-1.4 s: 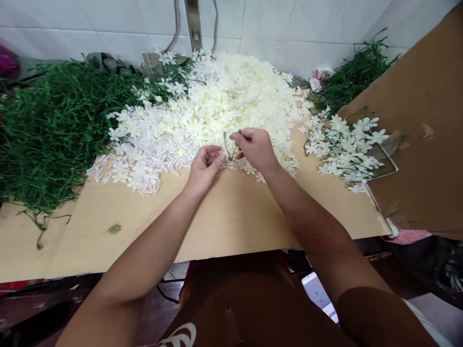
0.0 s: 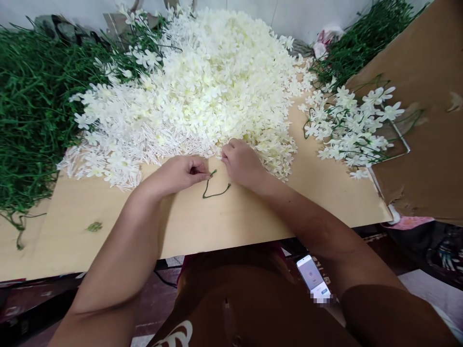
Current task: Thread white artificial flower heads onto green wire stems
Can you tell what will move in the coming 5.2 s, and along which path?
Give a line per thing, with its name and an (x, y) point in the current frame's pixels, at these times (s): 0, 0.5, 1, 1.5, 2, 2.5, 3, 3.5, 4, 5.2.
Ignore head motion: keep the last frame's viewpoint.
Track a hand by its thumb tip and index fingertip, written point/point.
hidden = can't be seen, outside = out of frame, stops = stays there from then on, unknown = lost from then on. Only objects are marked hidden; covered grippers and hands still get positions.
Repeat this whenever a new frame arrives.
green forked wire stem: (208, 191) (209, 192) (209, 192) (209, 192) (209, 192) (209, 192) (208, 191) (211, 189) (206, 181) (210, 180)
small white flower head: hidden (220, 151) (213, 149) (217, 150) (216, 151) (217, 153) (222, 152) (222, 159) (222, 158) (218, 161)
left hand: (209, 176)/(202, 180) (201, 150)/(203, 149) (208, 147)/(206, 144) (221, 150)/(214, 149) (225, 155)/(217, 152) (222, 152)/(214, 152) (213, 176)/(204, 175) (209, 175)/(210, 176) (220, 166)/(215, 164) (218, 166)/(214, 164)
right hand: (227, 157)/(222, 159) (228, 153)/(224, 154) (225, 151)/(224, 156) (225, 151)/(224, 157) (221, 149)/(220, 158) (218, 152)/(219, 152) (216, 156)/(226, 155) (215, 165)/(224, 162) (217, 163)/(225, 160) (212, 163)/(223, 162)

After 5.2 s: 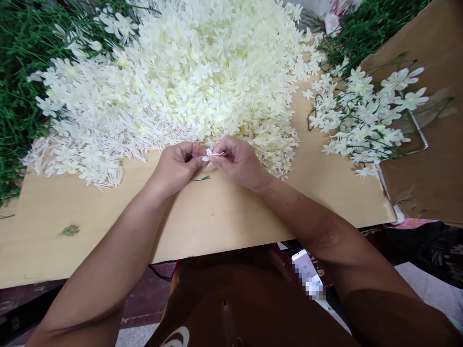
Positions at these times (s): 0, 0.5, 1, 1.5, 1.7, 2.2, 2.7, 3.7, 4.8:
left hand: (209, 162)/(205, 159) (206, 155)/(200, 166) (213, 150)/(201, 161) (223, 154)/(204, 164) (221, 153)/(205, 163) (218, 157)/(205, 166) (220, 146)/(209, 167) (210, 161)/(205, 169) (219, 154)/(203, 171)
right hand: (202, 160)/(216, 158) (203, 158)/(216, 155) (205, 161)/(218, 153) (209, 168)/(217, 159) (211, 169)/(220, 158) (208, 175)/(220, 161) (212, 163)/(216, 155) (210, 162)/(221, 157) (214, 161)/(219, 156)

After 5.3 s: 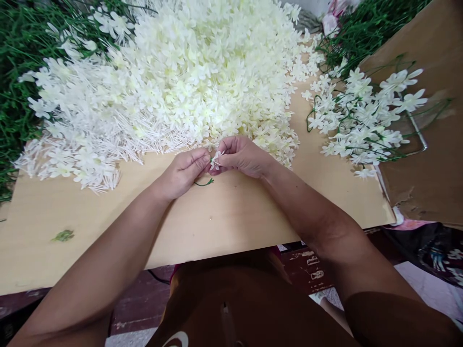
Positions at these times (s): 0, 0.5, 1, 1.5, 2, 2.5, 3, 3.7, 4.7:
green forked wire stem: (202, 184) (196, 184) (195, 186) (189, 191) (174, 166) stops
small white flower head: (216, 160) (215, 159) (215, 160) (212, 166) (206, 169) stops
small white flower head: hidden hidden hidden hidden hidden hidden hidden (182, 141) (196, 131)
left hand: (219, 158)/(201, 173) (220, 159)/(203, 174) (220, 157)/(201, 174) (211, 157)/(201, 174) (164, 135)/(167, 134) (164, 136)/(169, 139) (165, 131)/(165, 134) (182, 137)/(179, 132) (195, 139)/(191, 137)
right hand: (209, 168)/(220, 158) (212, 162)/(217, 159) (207, 168)/(220, 159) (208, 170)/(214, 164) (198, 148)/(194, 150) (191, 150)/(186, 152) (191, 147)/(186, 147) (172, 138)/(189, 141) (194, 123)/(204, 126)

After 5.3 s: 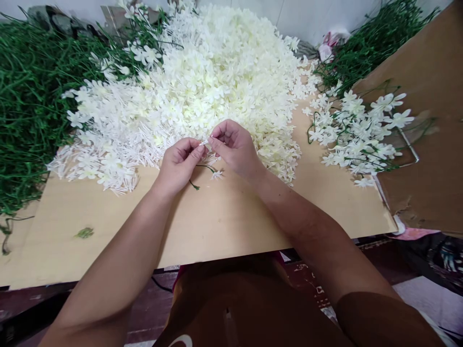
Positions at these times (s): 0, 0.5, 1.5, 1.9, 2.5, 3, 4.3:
green forked wire stem: (200, 169) (200, 169) (200, 169) (200, 169) (200, 169) (200, 169) (165, 145)
small white flower head: (217, 174) (217, 174) (217, 174) (217, 174) (217, 174) (217, 174) (200, 138)
small white flower head: (206, 144) (210, 145) (210, 142) (207, 140) (206, 144) (206, 143) (219, 138)
left hand: (210, 146)/(201, 153) (204, 147)/(202, 155) (204, 149)/(208, 145) (201, 144)/(199, 148) (206, 144)/(202, 147) (211, 143)/(200, 146) (165, 133)/(149, 127)

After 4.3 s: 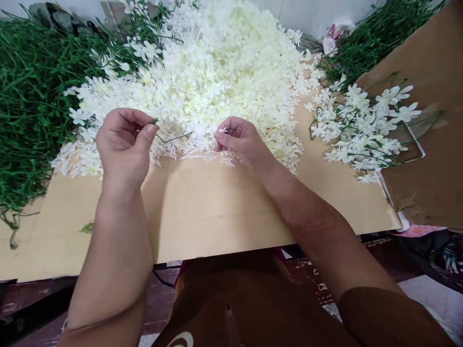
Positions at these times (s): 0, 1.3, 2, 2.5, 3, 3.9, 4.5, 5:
green forked wire stem: (165, 140) (194, 176) (195, 177) (199, 175) (198, 173) (201, 168) (201, 167) (201, 172)
small white flower head: (200, 133) (219, 174) (213, 175) (219, 172) (215, 169) (215, 164) (215, 162) (217, 167)
small white flower head: (219, 133) (204, 145) (200, 151) (202, 148) (205, 144) (204, 145) (205, 146) (202, 153)
left hand: (165, 127)/(149, 123) (205, 148)/(194, 154) (206, 153)/(194, 155) (211, 148)/(197, 154) (209, 146)/(200, 159) (209, 139)/(196, 155) stops
right hand: (208, 135)/(219, 134) (196, 148)/(209, 146) (195, 153)/(208, 152) (193, 155)/(209, 149) (200, 150)/(211, 149) (200, 148)/(207, 148) (199, 150)/(208, 147) (194, 156)/(207, 152)

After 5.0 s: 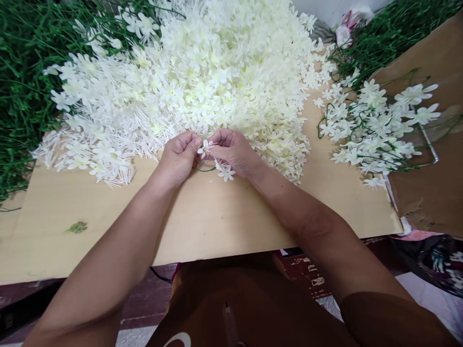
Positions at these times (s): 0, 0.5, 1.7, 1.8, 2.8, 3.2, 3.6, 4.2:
small white flower head: (227, 173) (227, 173) (227, 173) (227, 173) (227, 173) (222, 171) (201, 160) (209, 144)
left hand: (210, 134)/(196, 150) (211, 139)/(201, 153) (217, 138)/(197, 159) (217, 138)/(196, 159) (208, 127)/(199, 149) (200, 119)/(194, 144) (179, 109)/(182, 133) (203, 142)/(204, 143)
right hand: (196, 152)/(210, 147) (201, 152)/(211, 146) (194, 151)/(213, 149) (196, 151)/(212, 148) (340, 94)/(334, 88) (229, 168)/(228, 168) (213, 156)/(206, 158) (220, 146)/(210, 143)

